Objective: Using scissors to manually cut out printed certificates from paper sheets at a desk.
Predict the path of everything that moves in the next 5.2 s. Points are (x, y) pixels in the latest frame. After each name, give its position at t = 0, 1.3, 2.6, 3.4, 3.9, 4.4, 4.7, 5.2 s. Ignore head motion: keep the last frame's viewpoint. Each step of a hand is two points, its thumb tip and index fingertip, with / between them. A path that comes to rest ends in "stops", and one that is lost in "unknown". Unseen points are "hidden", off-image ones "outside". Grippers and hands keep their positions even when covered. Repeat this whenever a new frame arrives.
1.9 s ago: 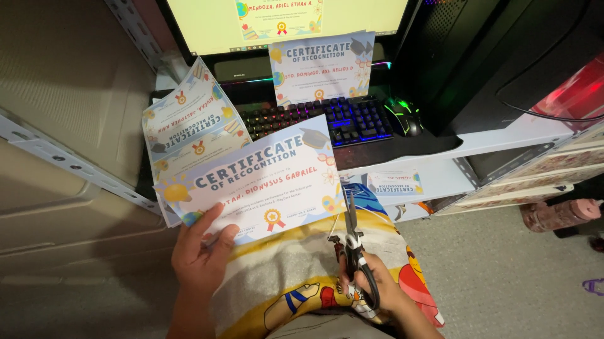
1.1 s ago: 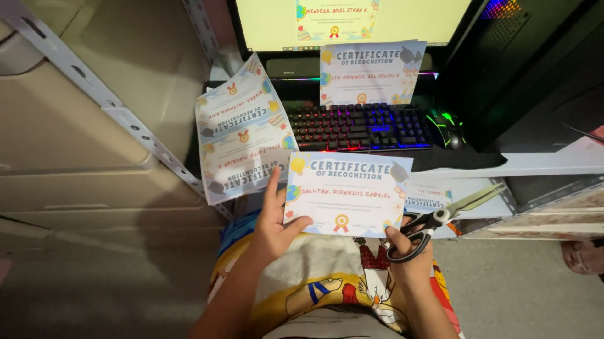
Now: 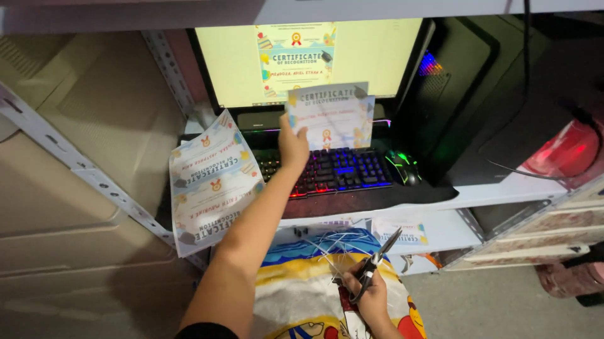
black-handled scissors: (375, 261) (370, 260) (358, 254) (392, 236) (412, 226) (407, 231) (376, 263) (332, 295)
Salutan certificate: (328, 117) (296, 130) stops
Rivera certificate: (208, 153) (206, 153) (239, 220) (256, 230) (264, 239) (262, 234) (218, 232) (187, 195)
Rili certificate: (215, 205) (213, 198) (284, 254) (321, 252) (334, 245) (328, 238) (284, 216) (269, 146)
left hand: (303, 129)/(293, 114) (234, 241)/(223, 210) (315, 283)/(318, 282) (240, 242)/(215, 216) (244, 259)/(225, 245) (240, 259)/(246, 241) (201, 261)/(200, 243) (207, 238)/(185, 218)
right hand: (345, 274)/(353, 271) (342, 272)/(349, 269) (330, 273)/(329, 263) (356, 248)/(363, 246) (372, 239)/(382, 235) (374, 245)/(380, 244) (361, 280)/(357, 279) (327, 327)/(327, 318)

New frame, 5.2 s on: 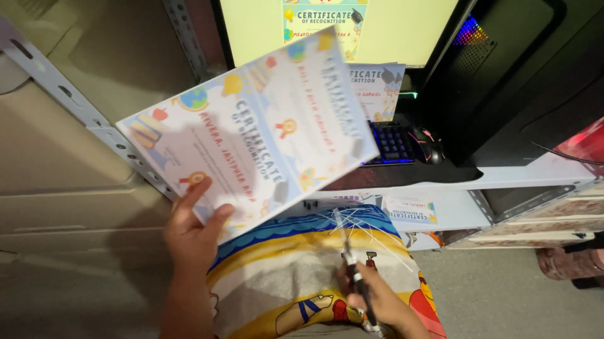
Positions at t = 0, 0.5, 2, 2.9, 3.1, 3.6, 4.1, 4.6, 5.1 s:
black-handled scissors: (352, 268) (349, 262) (350, 256) (353, 256) (352, 257) (359, 257) (364, 266) (360, 275) (352, 290)
Rivera certificate: (208, 160) (261, 175) (267, 174) (279, 184) (280, 183) (290, 193) (300, 204) (298, 203) (302, 230)
Rili certificate: (310, 108) (383, 143) (385, 143) (401, 155) (406, 154) (403, 166) (389, 149) (386, 168) (349, 179)
left hand: (228, 206)/(206, 184) (263, 222)/(248, 196) (269, 223)/(254, 196) (274, 231)/(262, 205) (275, 233)/(263, 205) (278, 239)/(269, 211) (284, 244)/(276, 218) (265, 228)/(250, 200) (307, 194)/(327, 151)
right hand: (347, 298)/(344, 289) (354, 296)/(345, 291) (356, 288)/(349, 292) (356, 288)/(349, 289) (353, 283)/(347, 290) (355, 279)/(345, 287) (357, 276)/(339, 275) (352, 282)/(332, 263) (342, 299)/(346, 296)

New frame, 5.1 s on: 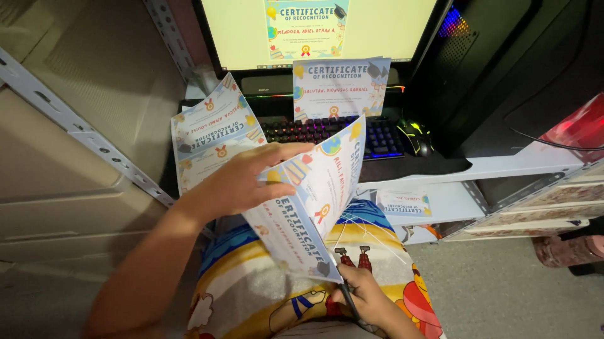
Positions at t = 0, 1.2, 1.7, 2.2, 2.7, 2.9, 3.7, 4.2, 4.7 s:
black-handled scissors: (343, 284) (346, 263) (346, 263) (346, 257) (348, 255) (348, 252) (353, 255) (357, 249) (350, 247)
Rivera certificate: (288, 226) (288, 232) (287, 233) (293, 235) (296, 237) (297, 238) (305, 246) (245, 169) (220, 149)
Rili certificate: (332, 174) (364, 176) (363, 177) (367, 179) (372, 187) (377, 186) (389, 205) (285, 79) (166, 97)
left hand: (291, 191)/(310, 147) (309, 192)/(349, 171) (312, 193)/(349, 169) (319, 201)/(356, 179) (324, 206)/(359, 183) (325, 208)/(362, 187) (333, 226)/(368, 204) (223, 120)/(222, 81) (175, 144)/(146, 106)
right hand: (333, 293)/(338, 290) (346, 286)/(322, 278) (345, 286)/(321, 276) (348, 285)/(330, 278) (349, 282)/(332, 277) (349, 279)/(333, 276) (350, 274)/(342, 273) (356, 273)/(349, 281) (346, 267)/(344, 275)

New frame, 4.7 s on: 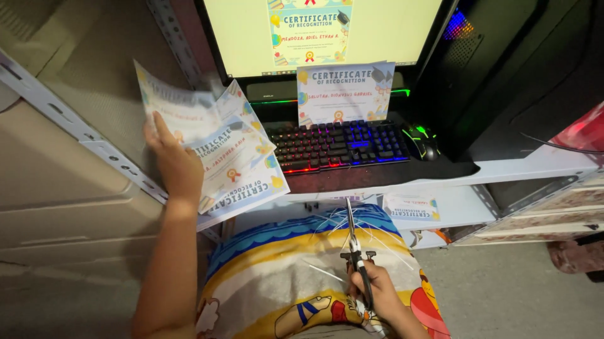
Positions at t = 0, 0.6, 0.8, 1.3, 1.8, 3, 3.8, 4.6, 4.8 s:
black-handled scissors: (356, 252) (379, 233) (410, 219) (420, 223) (427, 218) (374, 254) stops
Rivera certificate: (226, 155) (266, 189) (300, 230) (322, 238) (321, 213) (290, 190) stops
Rili certificate: (175, 105) (187, 135) stops
left hand: (183, 151)/(155, 114) (224, 182)/(194, 150) (249, 194)/(229, 159) (282, 204)/(260, 162) (288, 235)/(284, 208) (267, 228)/(253, 205) stops
right hand: (352, 273)/(350, 281) (353, 254)/(354, 249) (368, 244)/(371, 230) (372, 246)/(374, 232) (383, 235)/(387, 234) (374, 284)/(362, 284) (375, 286)/(361, 282) (373, 287)/(363, 285) (375, 286)/(367, 286)

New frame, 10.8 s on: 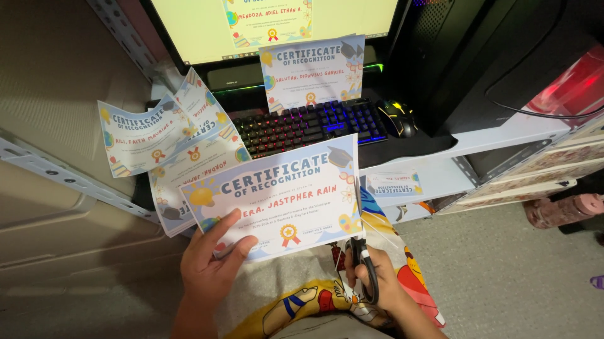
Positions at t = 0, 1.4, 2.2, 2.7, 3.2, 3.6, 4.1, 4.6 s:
black-handled scissors: (361, 243) (363, 243) (364, 244) (365, 243) (368, 252) (371, 264) (372, 267) (375, 277)
Rivera certificate: (276, 200) (279, 205) (280, 205) (280, 205) (286, 210) (288, 213) (290, 214) (293, 217)
left hand: (250, 243)/(234, 220) (253, 247)/(242, 221) (254, 248)/(240, 223) (255, 247)/(241, 222) (257, 252)/(246, 226) (260, 254)/(251, 227) stops
right hand: (359, 266)/(346, 271) (360, 267)/(346, 267) (361, 267)/(346, 269) (360, 265)/(348, 272) (361, 265)/(344, 262) (362, 263)/(345, 260) (363, 264)/(342, 251) (352, 264)/(350, 259)

